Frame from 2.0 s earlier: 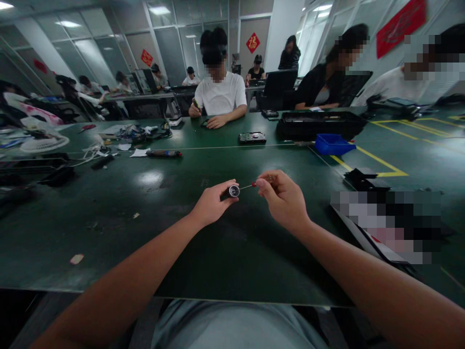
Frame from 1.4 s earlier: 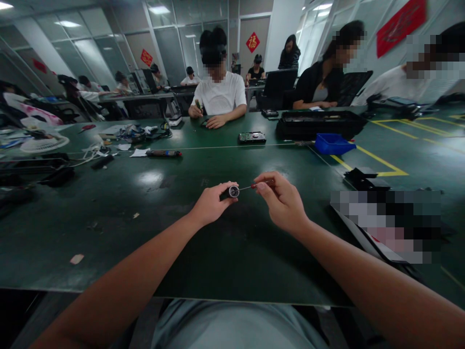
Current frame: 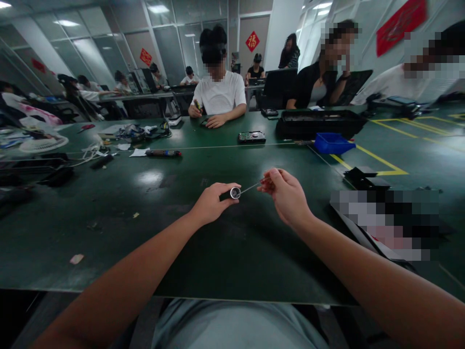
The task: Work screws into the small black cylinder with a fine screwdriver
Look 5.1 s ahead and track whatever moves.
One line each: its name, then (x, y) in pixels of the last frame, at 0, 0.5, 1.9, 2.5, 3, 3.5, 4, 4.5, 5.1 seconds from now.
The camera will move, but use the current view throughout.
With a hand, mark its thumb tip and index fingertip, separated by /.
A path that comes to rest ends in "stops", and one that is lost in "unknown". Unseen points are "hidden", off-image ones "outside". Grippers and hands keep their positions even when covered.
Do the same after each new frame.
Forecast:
right hand: (270, 168)/(265, 175) (262, 176)/(259, 180) (256, 188)/(248, 187) (256, 184)/(254, 181) (255, 185)/(251, 187) (258, 178)/(254, 183) (261, 179)/(253, 180) (266, 170)/(258, 177) (272, 167)/(265, 173)

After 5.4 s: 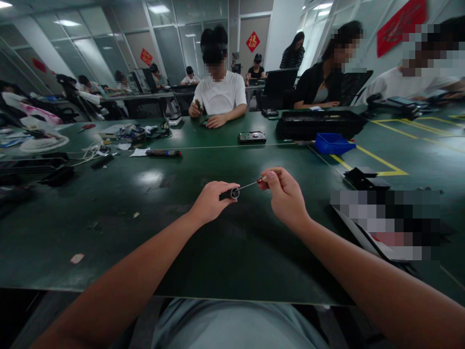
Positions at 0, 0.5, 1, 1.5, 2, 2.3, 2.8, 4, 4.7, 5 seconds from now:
small black cylinder with silver rim: (231, 194) (229, 194) (230, 195) (222, 183) (227, 190) (232, 199) (202, 177) hidden hidden hidden
fine red-handled screwdriver: (258, 181) (258, 183) (257, 187) (257, 186) (256, 187) (256, 187) (255, 188) (253, 190) stops
left hand: (236, 199)/(240, 187) (235, 200)/(238, 187) (235, 201)/(239, 189) (228, 187)/(228, 175) (234, 192)/(235, 187) (240, 202)/(239, 198) (209, 165)/(211, 168) unknown
right hand: (268, 171)/(262, 176) (266, 173)/(261, 179) (261, 179)/(256, 182) (260, 178)/(257, 182) (259, 178)/(256, 182) (259, 178)/(255, 182) (259, 179)/(255, 184) (255, 180)/(252, 186) stops

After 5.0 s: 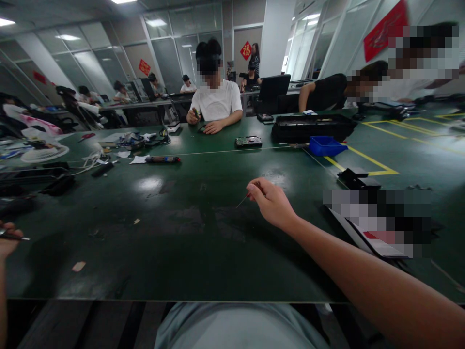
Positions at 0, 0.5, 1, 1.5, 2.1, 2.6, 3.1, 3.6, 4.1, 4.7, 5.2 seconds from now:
small black cylinder with silver rim: hidden hidden (140, 183) (217, 186) (230, 202) (226, 196) stops
right hand: (250, 185)/(247, 192) (249, 186)/(247, 193) (249, 186)/(247, 193) (249, 185)/(248, 192) (250, 184)/(249, 191) (259, 179)/(253, 179) (252, 182)/(250, 184) (245, 189)/(251, 194) (245, 190)/(253, 195) (253, 183)/(245, 186) (253, 181)/(248, 182)

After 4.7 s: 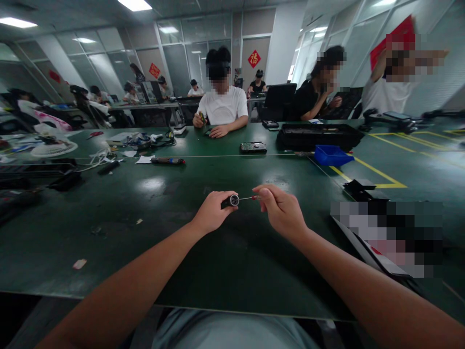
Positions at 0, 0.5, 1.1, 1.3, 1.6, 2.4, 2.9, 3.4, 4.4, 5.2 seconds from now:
fine red-handled screwdriver: (254, 198) (255, 195) (257, 196) (259, 192) (257, 193) (254, 196) (254, 199) (254, 199) (259, 194) (259, 190)
left hand: (237, 207)/(239, 196) (236, 207)/(238, 196) (237, 208)/(239, 196) (237, 208)/(238, 195) (237, 207)/(238, 195) (237, 208)/(238, 196) (237, 208)/(238, 197) (236, 208)/(238, 197) (236, 207)/(239, 196) (241, 213)/(240, 208)
right hand: (261, 190)/(252, 193) (261, 188)/(255, 189) (268, 180)/(262, 188) (270, 180)/(263, 185) (267, 183)/(261, 186) (256, 191)/(257, 196) (257, 191)/(254, 196) (259, 190)/(253, 194) (269, 178)/(266, 188) (269, 182)/(263, 185)

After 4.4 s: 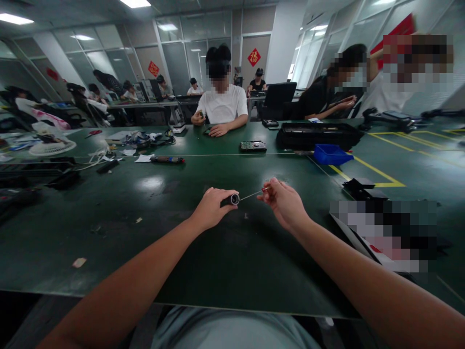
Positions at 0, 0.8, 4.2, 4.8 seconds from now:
small black cylinder with silver rim: (231, 201) (232, 207) hidden (70, 169)
fine red-handled screwdriver: (259, 193) (259, 188) (263, 205) (251, 200)
left hand: (236, 206)/(239, 194) (241, 211)/(240, 207) unknown
right hand: (269, 177)/(266, 186) (269, 180)/(263, 183) (257, 181)/(251, 187) (252, 185)/(249, 191)

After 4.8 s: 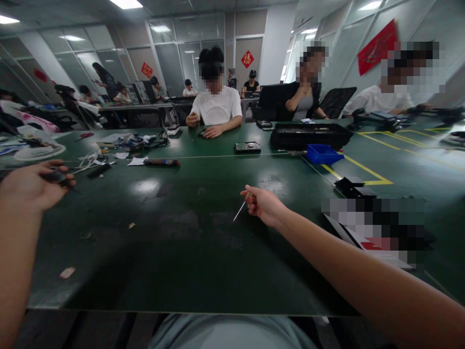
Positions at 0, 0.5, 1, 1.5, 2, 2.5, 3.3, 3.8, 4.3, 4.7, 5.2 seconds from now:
small black cylinder with silver rim: (54, 176) (210, 186) (225, 201) (224, 199) (224, 200) (225, 201) (224, 199) (223, 198) (224, 201) (222, 198) (214, 197)
fine red-handled screwdriver: (245, 202) (246, 197) (250, 190) (248, 191) (246, 193) (247, 196) (250, 190) (253, 187) (248, 192) (249, 194) (248, 196)
left hand: (75, 168)/(77, 163) (213, 196)/(216, 181) (228, 207)/(234, 196) (228, 205)/(232, 192) (228, 205)/(232, 192) (228, 207)/(233, 193) (228, 205)/(233, 192) (228, 204)/(230, 192) (229, 207)/(232, 194) (227, 204)/(228, 193) (222, 198)/(220, 195)
right hand: (246, 187)/(242, 193) (248, 183)/(246, 191) (257, 181)/(252, 183) (252, 185)/(249, 187) (248, 186)/(249, 193) (249, 188)/(246, 194) (258, 177)/(253, 184) (263, 177)/(258, 182) (253, 185)/(250, 188) (251, 187)/(249, 190) (249, 188)/(247, 192)

